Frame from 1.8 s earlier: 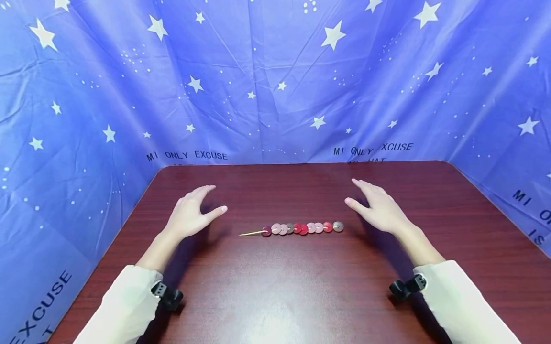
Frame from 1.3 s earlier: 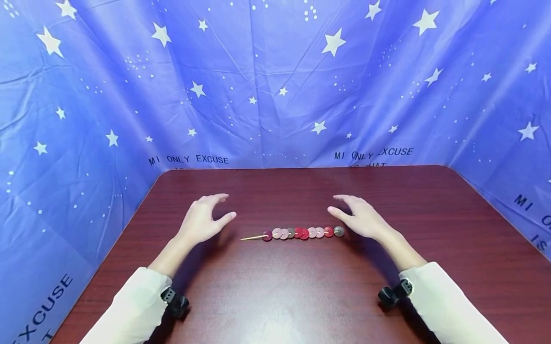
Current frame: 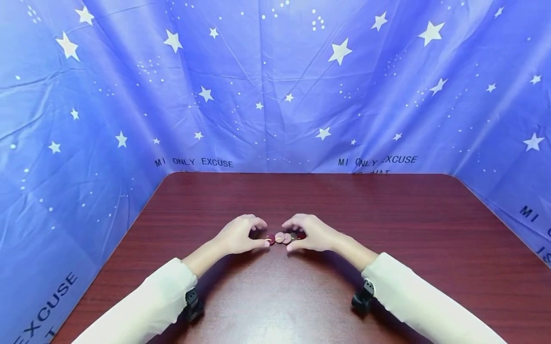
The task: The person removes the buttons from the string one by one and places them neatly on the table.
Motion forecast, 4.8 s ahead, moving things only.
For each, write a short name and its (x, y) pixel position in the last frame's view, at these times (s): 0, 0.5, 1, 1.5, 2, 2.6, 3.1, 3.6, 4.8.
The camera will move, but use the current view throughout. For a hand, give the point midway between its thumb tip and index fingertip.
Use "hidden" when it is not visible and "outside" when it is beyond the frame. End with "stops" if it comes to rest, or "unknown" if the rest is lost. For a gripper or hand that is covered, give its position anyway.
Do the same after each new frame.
dark red button: (271, 240) (271, 240) (272, 237) (274, 231) (275, 229) (276, 229) (274, 229) (272, 229) (265, 228)
left hand: (271, 237) (276, 242) (276, 242) (281, 234) (281, 233) (281, 232) (280, 232) (278, 232) (271, 230)

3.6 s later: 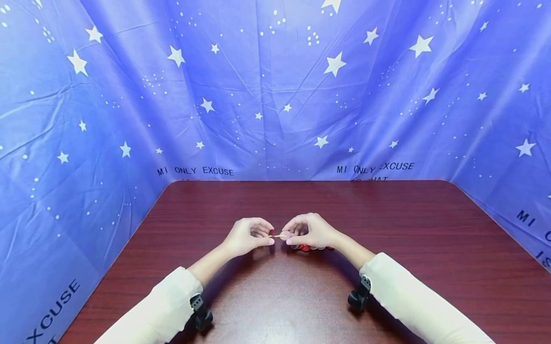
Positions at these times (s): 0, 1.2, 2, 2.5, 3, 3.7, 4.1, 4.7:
dark red button: (271, 234) (265, 233) (257, 231) (250, 230) (245, 227) (237, 211) (236, 206) (241, 204)
left hand: (277, 237) (271, 235) (262, 233) (255, 232) (250, 229) (242, 213) (241, 207) (244, 206)

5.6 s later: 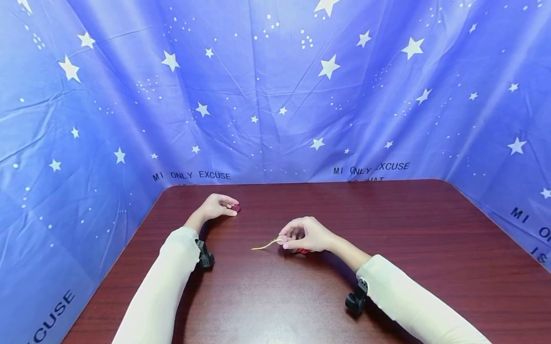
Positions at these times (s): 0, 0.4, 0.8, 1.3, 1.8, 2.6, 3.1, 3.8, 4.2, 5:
pale pink button: (282, 239) (283, 240) (282, 239) (282, 239) (282, 240) (281, 242) (281, 240) (277, 239) (274, 238) (268, 238)
left hand: (240, 210) (237, 208) (233, 213) (246, 231) (265, 240) (280, 244) (285, 242) (282, 240) (279, 238) (273, 237)

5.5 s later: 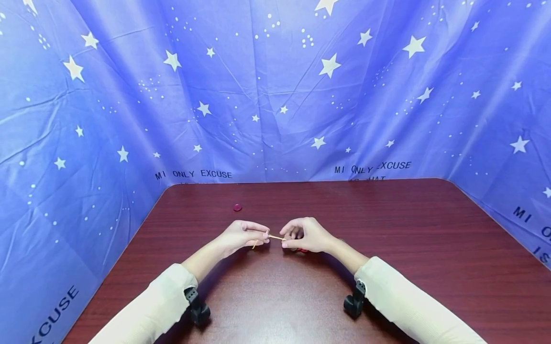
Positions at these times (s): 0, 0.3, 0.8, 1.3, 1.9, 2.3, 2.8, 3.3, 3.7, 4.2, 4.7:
pale pink button: (266, 235) (263, 234) (260, 232) (256, 230) (253, 230) (250, 229) (247, 224) (242, 207) (246, 199) (249, 204) (252, 206)
left hand: (271, 235) (268, 233) (264, 231) (260, 229) (257, 230) (254, 228) (250, 222) (245, 206) (250, 198) (254, 204) (254, 207)

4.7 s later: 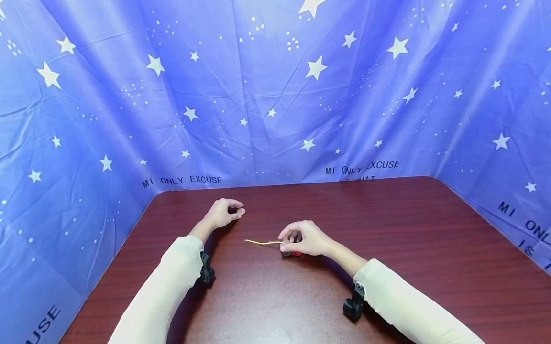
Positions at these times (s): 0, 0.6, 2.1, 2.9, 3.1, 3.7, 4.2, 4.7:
left hand: (245, 211) (232, 212) (275, 248) stops

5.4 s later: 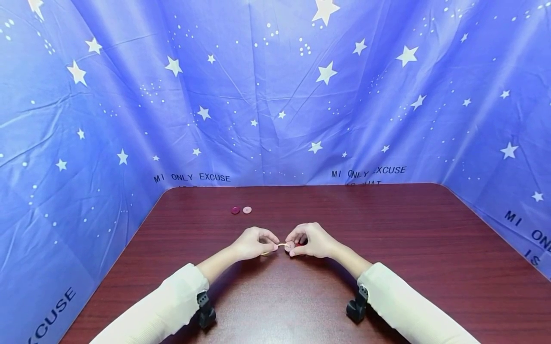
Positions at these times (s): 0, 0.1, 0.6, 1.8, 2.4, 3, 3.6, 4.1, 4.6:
pale pink button: (289, 247) (289, 245) (288, 244) (284, 241) (278, 238) (273, 237) (266, 234) (260, 233) (255, 233)
left hand: (282, 248) (283, 248) (289, 248) (290, 243) (283, 241) (278, 239) (271, 236) (265, 235) (260, 234)

